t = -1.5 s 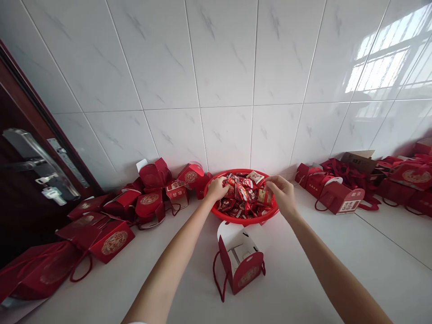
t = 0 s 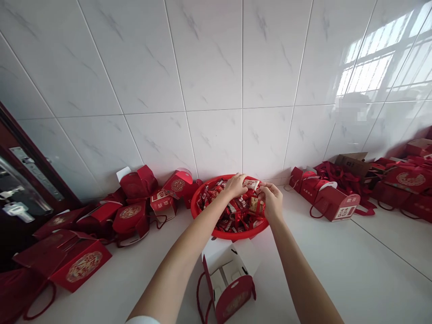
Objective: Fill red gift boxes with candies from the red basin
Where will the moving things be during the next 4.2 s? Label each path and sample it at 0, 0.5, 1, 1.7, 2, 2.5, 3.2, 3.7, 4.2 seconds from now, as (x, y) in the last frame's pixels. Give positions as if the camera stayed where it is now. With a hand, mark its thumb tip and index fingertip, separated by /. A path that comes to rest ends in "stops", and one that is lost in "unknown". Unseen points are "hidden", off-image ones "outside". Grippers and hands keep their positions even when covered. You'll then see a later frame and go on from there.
beige and red candy packet: (252, 184) (254, 189) (256, 195) (257, 189) (258, 188) (250, 190) (258, 188) stops
small dark red wrapped candy: hidden hidden hidden hidden (240, 198) (240, 186) (249, 186) stops
left hand: (245, 189)/(249, 181) (243, 183)/(244, 190) (254, 198)/(257, 196) (242, 205)/(249, 206) (237, 203)/(239, 203) (237, 182)/(237, 184) (237, 218)/(244, 209) (240, 207)/(240, 203) (228, 194)/(227, 192)
right hand: (260, 187)/(261, 187) (256, 188)/(258, 187) (264, 185)/(267, 187) (257, 181)/(258, 183) (258, 181)/(258, 183) (244, 188)/(245, 189) (249, 190)/(254, 189) (249, 189)/(254, 189) (247, 192)/(250, 189)

